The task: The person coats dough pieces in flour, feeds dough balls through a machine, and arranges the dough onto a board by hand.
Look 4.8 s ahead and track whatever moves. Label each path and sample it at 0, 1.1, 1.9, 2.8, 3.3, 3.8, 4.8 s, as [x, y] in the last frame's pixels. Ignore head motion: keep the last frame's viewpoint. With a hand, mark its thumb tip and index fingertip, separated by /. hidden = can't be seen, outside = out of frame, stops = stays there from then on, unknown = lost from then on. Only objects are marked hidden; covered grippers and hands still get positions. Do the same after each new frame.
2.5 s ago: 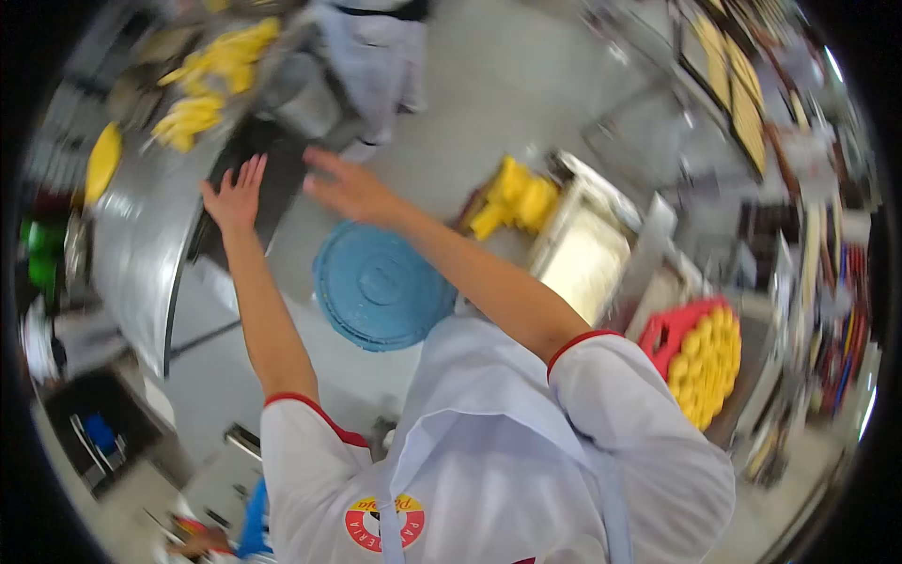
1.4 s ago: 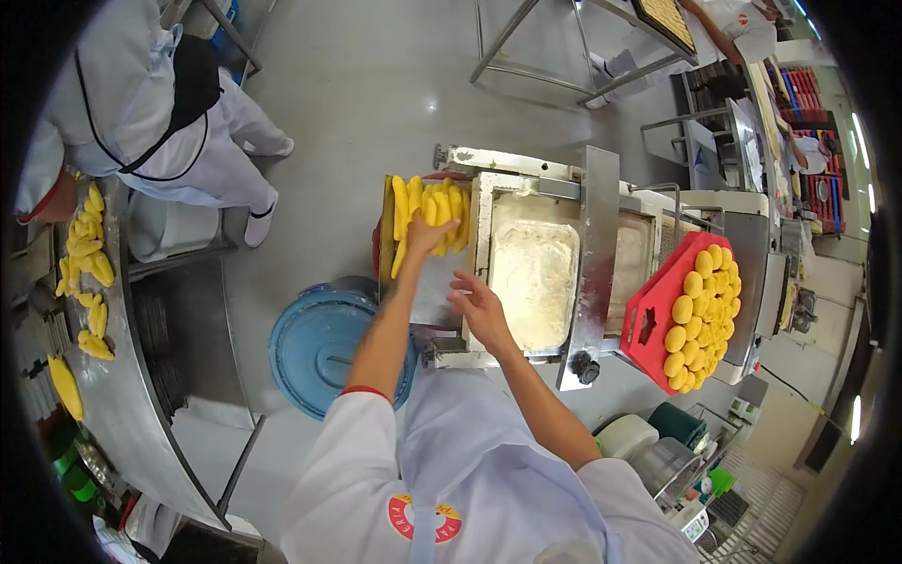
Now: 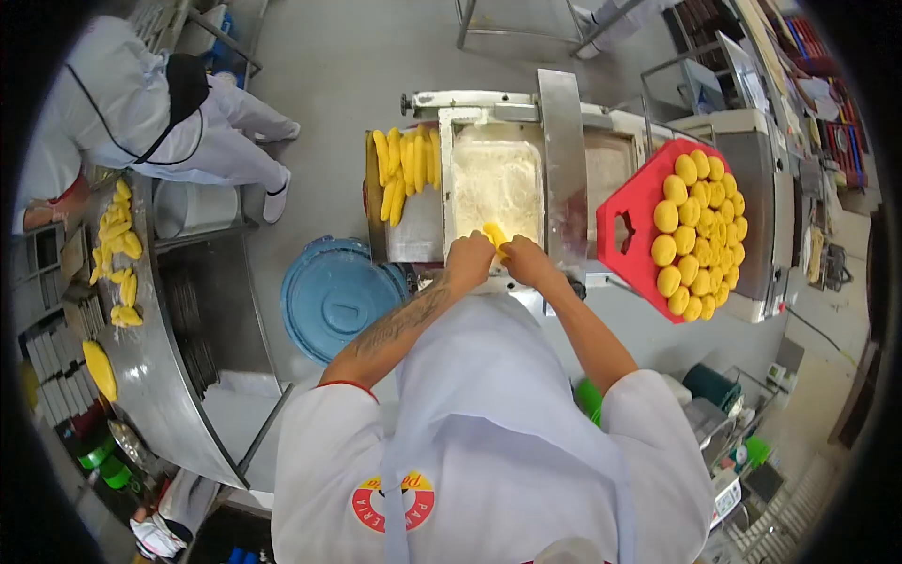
bunch of yellow dough rolls: [479, 240] [127, 495] hidden hidden hidden hidden hidden
bunch of yellow dough rolls: [496, 237] [161, 325] hidden hidden hidden hidden hidden
bunch of yellow dough rolls: [390, 195] [390, 195] [393, 190] [511, 268] [522, 301] [548, 289] [493, 209]
bunch of yellow dough rolls: hidden hidden [385, 153] [386, 144] [389, 148] [372, 182] [473, 212]
left hand: [479, 260]/[480, 249] [151, 390]/[154, 365] [406, 193]/[381, 189] [401, 144]/[379, 164] [400, 151]/[402, 156] [382, 194]/[370, 183] [491, 224]/[488, 220]
right hand: [507, 253]/[504, 244] [163, 326]/[161, 300] [475, 263]/[471, 257] [496, 260]/[492, 249] [503, 306]/[508, 295] [535, 302]/[538, 286] [505, 235]/[508, 226]

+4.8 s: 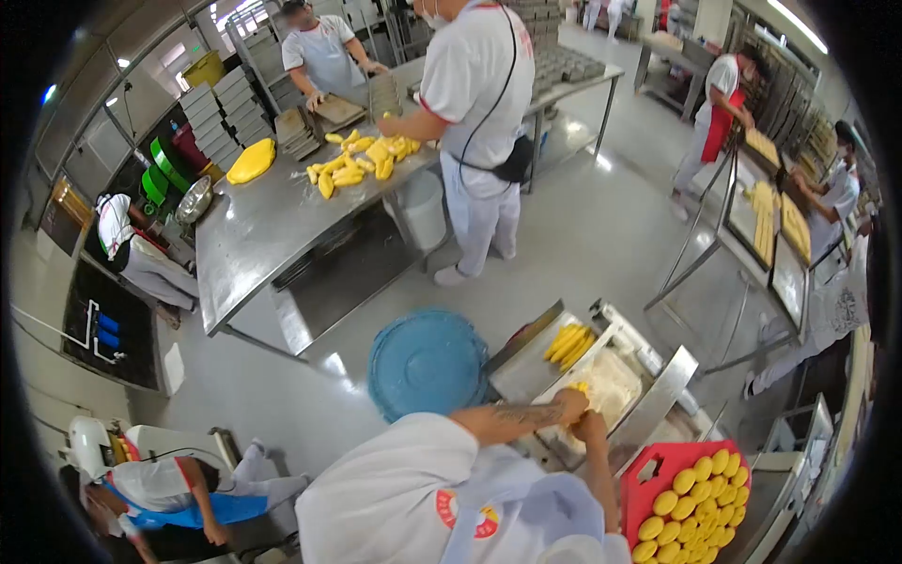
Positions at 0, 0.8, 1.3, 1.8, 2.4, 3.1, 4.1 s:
bunch of yellow dough rolls: [582, 406] [600, 408] [324, 143] hidden hidden hidden hidden
bunch of yellow dough rolls: [576, 391] [525, 351] [329, 168] hidden hidden hidden hidden
large bunch of yellow dough rolls: [569, 345] [569, 345] [569, 345] [569, 345] [571, 341] [571, 342] [610, 396]
bunch of yellow dough rolls: hidden hidden hidden hidden hidden [555, 346] [521, 319]
left hand: [577, 408]/[578, 404] [517, 353]/[519, 348] [333, 187]/[321, 182] [530, 367]/[529, 360] [571, 346]/[563, 338] [551, 342]/[557, 330] [515, 323]/[521, 317]
right hand: [577, 422]/[583, 420] [607, 414]/[607, 411] [407, 183]/[418, 184] [578, 423]/[575, 422] [556, 425]/[558, 424] [566, 339]/[567, 338] [610, 387]/[616, 385]

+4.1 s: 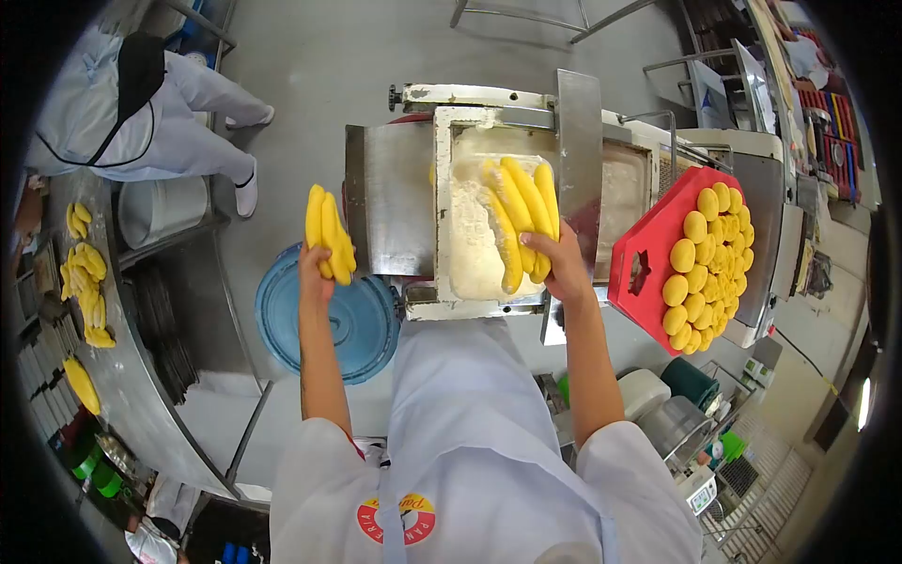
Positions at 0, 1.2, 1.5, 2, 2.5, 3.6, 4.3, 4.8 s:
large bunch of yellow dough rolls: [521, 219] [475, 196] [517, 215] [88, 222] [121, 363] stops
bunch of yellow dough rolls: [328, 234] [321, 309] [310, 335] [297, 453] [280, 401] [548, 227] [459, 326] [87, 412]
left hand: [326, 252]/[326, 225] [323, 330]/[314, 282] [314, 353]/[304, 310] [317, 442]/[301, 416] [296, 391]/[275, 369] [525, 232]/[512, 205] [438, 285]/[455, 257] [168, 406]/[166, 361]
right hand: [520, 237]/[522, 213] [469, 226]/[490, 203] [549, 235]/[533, 210] [61, 408]/[61, 367] [462, 274]/[444, 263] [641, 357]/[630, 342] [579, 361]/[567, 349] [573, 343]/[565, 335]

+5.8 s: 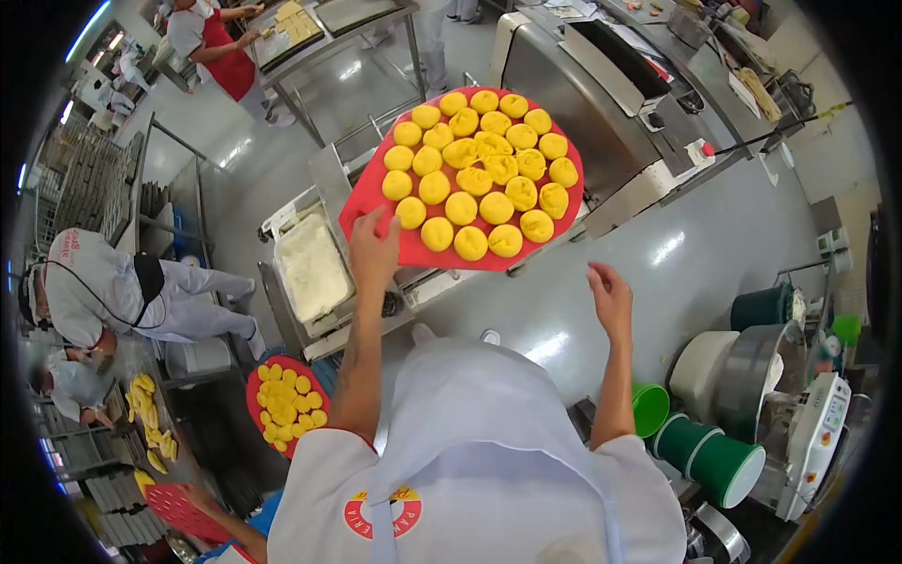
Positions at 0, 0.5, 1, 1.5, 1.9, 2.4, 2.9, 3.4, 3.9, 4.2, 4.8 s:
yellow dough ball: [492, 144] [511, 126] [482, 91] [549, 96] [550, 106] [516, 134] [536, 141] [706, 39] [639, 27] hidden hidden
yellow dough ball: [461, 152] [459, 149] [455, 173] [534, 119] hidden hidden hidden [506, 181] [598, 96] [669, 37] hidden
left hand: [393, 221]/[382, 210] [492, 187]/[476, 171] [455, 143]/[442, 141] [549, 118]/[535, 99] [563, 128]/[537, 97] [533, 141]/[514, 123] [541, 143]/[537, 131] [482, 171]/[489, 166] [596, 90]/[571, 65] [472, 112]/[466, 108] [520, 126]/[499, 102]
right hand: [593, 273]/[593, 265] [506, 129]/[507, 117] [482, 97]/[475, 82] [533, 103]/[530, 84] [556, 87]/[534, 84] [525, 106]/[502, 112] [542, 135]/[523, 130] [703, 29]/[709, 23] [585, 119]/[579, 83] [664, 37]/[671, 22] [531, 122]/[522, 99]

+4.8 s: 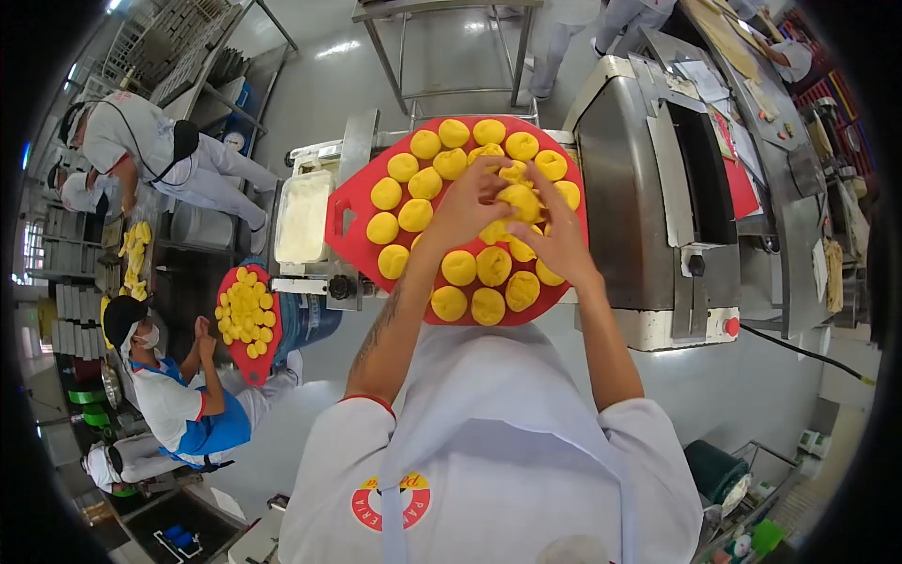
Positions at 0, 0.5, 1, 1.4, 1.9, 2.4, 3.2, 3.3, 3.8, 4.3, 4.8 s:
yellow dough ball: [519, 202] [546, 191] [606, 291] [650, 289] [739, 187] hidden hidden hidden hidden hidden hidden
yellow dough ball: [495, 228] [504, 224] [408, 206] [428, 225] [463, 236] [749, 162] hidden hidden hidden hidden hidden
yellow dough ball: [554, 223] [554, 223] [554, 223] [554, 223] [554, 223] [554, 223] [531, 207] [520, 227] [745, 151] hidden hidden
yellow dough ball: hidden hidden [539, 261] [539, 261] [539, 261] [539, 261] [461, 213] [489, 204] [537, 232] [591, 245] [751, 138]
yellow dough ball: hidden hidden [519, 186] [519, 186] [519, 186] [519, 186] [519, 186] [519, 186] [526, 187] [711, 195] hidden
left hand: [512, 207]/[508, 167] [522, 249]/[517, 207] [403, 211]/[414, 186] [418, 209]/[436, 196] [468, 204]/[499, 224] [550, 173]/[560, 153] [488, 187]/[481, 170] [496, 181]/[489, 159] [543, 209]/[541, 166] [582, 199]/[591, 205] [581, 237]/[583, 209]
right hand: [518, 213]/[529, 178] [519, 202]/[537, 159] [615, 278]/[616, 265] [691, 276]/[668, 268] [761, 189]/[760, 186] [748, 164]/[773, 157] [526, 216]/[537, 193] [511, 252]/[517, 219] [722, 146]/[750, 138] [727, 196]/[743, 177] [746, 133]/[758, 124]

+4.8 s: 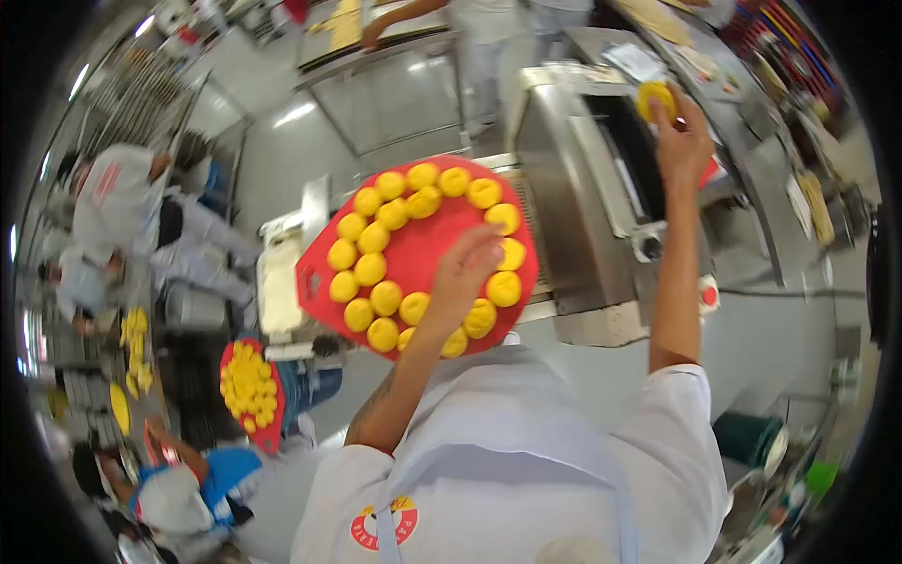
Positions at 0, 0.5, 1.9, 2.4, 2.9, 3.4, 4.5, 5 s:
yellow dough ball: [423, 202] [386, 216] [570, 252] hidden hidden hidden hidden hidden
yellow dough ball: hidden hidden hidden [547, 340] [684, 160] hidden hidden hidden
yellow dough ball: hidden hidden hidden [505, 287] [505, 287] [500, 288] [700, 105] hidden
yellow dough ball: hidden [448, 299] [448, 299] [448, 299] [448, 299] [448, 299] [434, 263] [676, 157]
left hand: [500, 256]/[499, 229] [431, 208]/[414, 185] [550, 220]/[541, 185] [554, 276]/[571, 297] [416, 243]/[436, 234] [439, 304]/[422, 278] [443, 262]/[430, 235] [499, 266]/[478, 219]
right hand: [650, 98]/[663, 84] [493, 177]/[497, 161] [587, 212]/[593, 205] [564, 287]/[565, 264] [659, 162]/[682, 139] [485, 304]/[490, 282] [685, 100]/[707, 83] [677, 154]/[687, 141]

